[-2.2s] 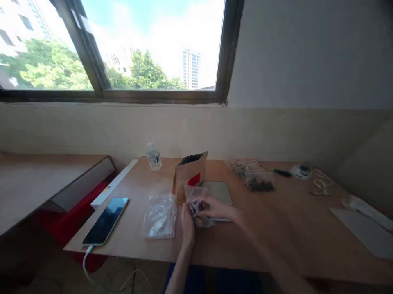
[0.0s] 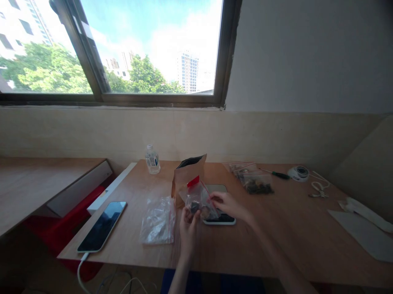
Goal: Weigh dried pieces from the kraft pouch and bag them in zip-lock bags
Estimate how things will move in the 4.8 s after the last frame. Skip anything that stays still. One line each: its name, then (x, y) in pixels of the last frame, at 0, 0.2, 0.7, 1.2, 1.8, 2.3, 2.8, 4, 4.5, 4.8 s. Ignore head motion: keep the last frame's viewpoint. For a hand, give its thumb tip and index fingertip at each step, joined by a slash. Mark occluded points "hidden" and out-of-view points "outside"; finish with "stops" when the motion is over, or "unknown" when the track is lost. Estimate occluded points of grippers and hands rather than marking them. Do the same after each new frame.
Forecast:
clear zip-lock bag with red seal: (199, 203) (198, 201) (200, 205) (200, 205) (200, 208) (204, 210) (206, 218) (208, 216) (193, 214) (197, 214)
dark flat dried pieces: (195, 207) (195, 203) (199, 206) (201, 207) (202, 208) (210, 214) (214, 214) (214, 211) (218, 203) (199, 156)
left hand: (200, 211)/(196, 208) (199, 208)/(198, 205) (198, 211)/(198, 204) (198, 212)/(199, 208) (200, 214)/(199, 209) (201, 215)/(200, 209) (204, 218)/(204, 211) (205, 222)/(205, 210) (193, 218)/(193, 209) (192, 221)/(192, 213)
right hand: (211, 202)/(206, 203) (205, 212)/(200, 200) (203, 214)/(207, 209) (205, 213)/(211, 211) (206, 213)/(209, 213) (208, 228)/(200, 212) (208, 224)/(207, 216) (210, 212)/(206, 208) (217, 199)/(212, 193) (200, 156)/(199, 152)

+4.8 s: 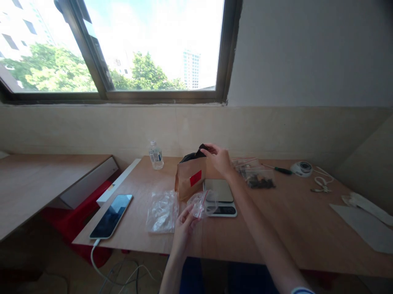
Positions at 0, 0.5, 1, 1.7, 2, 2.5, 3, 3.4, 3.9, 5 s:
clear zip-lock bag with red seal: (199, 205) (197, 205) (211, 202) (207, 208) (189, 215) (169, 210) (165, 209) stops
clear zip-lock bag with red seal: (260, 178) (260, 178) (260, 178) (260, 178) (260, 178) (260, 176) (260, 179) (230, 210) (209, 201) (211, 202)
left hand: (195, 211)/(194, 205) (194, 210)/(194, 204) (205, 210)/(204, 202) (199, 194)/(200, 200) (180, 201)/(180, 205) (167, 202)/(162, 192) (176, 207)/(176, 198) (219, 208)/(220, 205) (209, 200)/(208, 202) (213, 205)/(215, 212)
right hand: (202, 151)/(201, 146) (200, 159)/(195, 160) (217, 188)/(215, 193) (216, 192)/(211, 192) (228, 185)/(225, 185) (252, 185)/(258, 177) (265, 187)/(265, 185) (242, 197)/(238, 193) (212, 206)/(207, 203) (217, 208)/(214, 210)

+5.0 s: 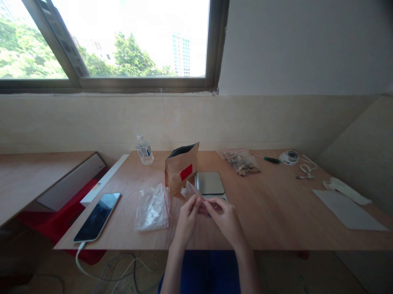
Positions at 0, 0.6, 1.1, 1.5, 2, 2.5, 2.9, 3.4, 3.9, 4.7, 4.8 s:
clear zip-lock bag with red seal: (198, 199) (200, 199) (198, 196) (188, 196) (188, 198) (185, 197) (183, 195) (183, 194) (182, 195) (180, 190) (181, 191)
brown dried slices: hidden hidden hidden hidden hidden (197, 188) (195, 191) (192, 186) (185, 155) (180, 144) (181, 149)
round brown dried piece: hidden hidden hidden hidden hidden hidden hidden hidden (190, 169) (209, 229) (209, 229)
left hand: (202, 200)/(205, 206) (203, 200)/(202, 212) (196, 207)/(191, 191) (195, 203)/(192, 194) (194, 208)/(194, 198) (188, 202)/(192, 197) (189, 201)/(190, 193) (184, 199)/(189, 193) (180, 197)/(185, 190) (178, 195)/(183, 187) (178, 195)/(182, 187)
right hand: (207, 202)/(204, 205) (213, 194)/(211, 198) (209, 176)/(207, 181) (196, 193)/(191, 195) (196, 205)/(183, 197) (192, 194)/(190, 194) (191, 197)/(179, 190) (192, 189)/(192, 189) (187, 160)/(187, 157) (183, 148)/(182, 148) (185, 152)/(184, 151)

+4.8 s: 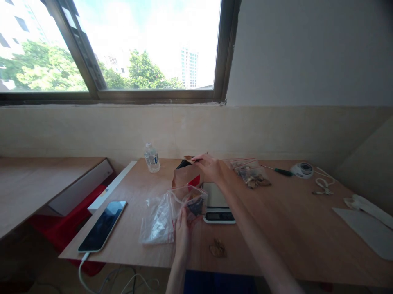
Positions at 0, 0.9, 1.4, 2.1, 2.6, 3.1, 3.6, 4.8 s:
round brown dried piece: (217, 247) (219, 244) (224, 237) hidden hidden hidden hidden hidden
dark brown dried pieces: hidden hidden hidden hidden (200, 205) (206, 195) (204, 169) hidden
left hand: (185, 207)/(189, 198) (198, 213)/(190, 198) (195, 214)/(188, 199) (199, 216)/(194, 201) (195, 218)/(192, 212) (199, 216)/(198, 209) (189, 213)/(188, 207) (188, 214)/(191, 207)
right hand: (193, 162)/(192, 161) (217, 248)/(211, 235) (217, 240)/(215, 240) (199, 171)/(193, 173) (197, 218)/(189, 205) (200, 204)/(196, 197) (205, 172)/(204, 166) (195, 206)/(195, 207)

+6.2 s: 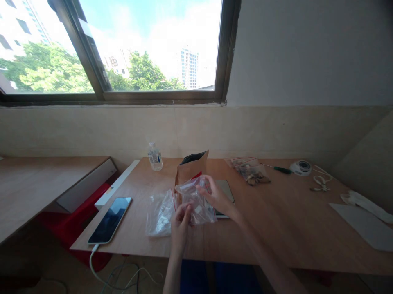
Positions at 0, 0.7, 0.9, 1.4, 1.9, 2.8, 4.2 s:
clear zip-lock bag with red seal: (196, 202) (196, 212) (192, 214) (165, 216) (163, 213) stops
clear zip-lock bag with red seal: (253, 173) (253, 173) (253, 173) (253, 173) (255, 173) (249, 215) (220, 217)
left hand: (191, 208)/(192, 205) (190, 205)/(189, 209) (190, 205)/(186, 209) (161, 207)/(157, 213) (156, 205)/(145, 198) (192, 197)/(194, 193) (217, 211)/(217, 220)
right hand: (199, 185)/(200, 177) (201, 197)/(201, 198) (198, 204)/(200, 206) (230, 185)/(227, 183) (251, 182)/(251, 178) (261, 205)/(252, 202) (218, 209)/(215, 213)

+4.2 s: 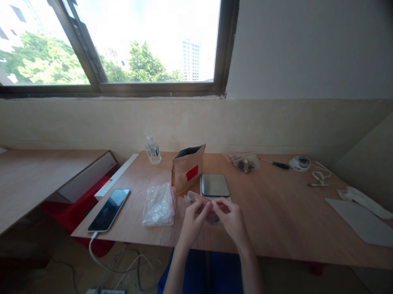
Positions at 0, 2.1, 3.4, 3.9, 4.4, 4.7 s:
clear zip-lock bag with red seal: (206, 208) (192, 198) (189, 191) (189, 190) (184, 184) (182, 184)
long dark dried slices: hidden (195, 197) (188, 148) hidden hidden hidden
left hand: (210, 203)/(210, 212) (182, 196)/(190, 186) (175, 194)/(184, 185) (185, 198)/(187, 188) (188, 196)/(184, 187) (186, 196)/(183, 188)
right hand: (211, 202)/(208, 205) (194, 202)/(188, 194) (188, 150)/(180, 144) (190, 151)/(188, 145) (200, 185)/(194, 188) (197, 192)/(194, 189)

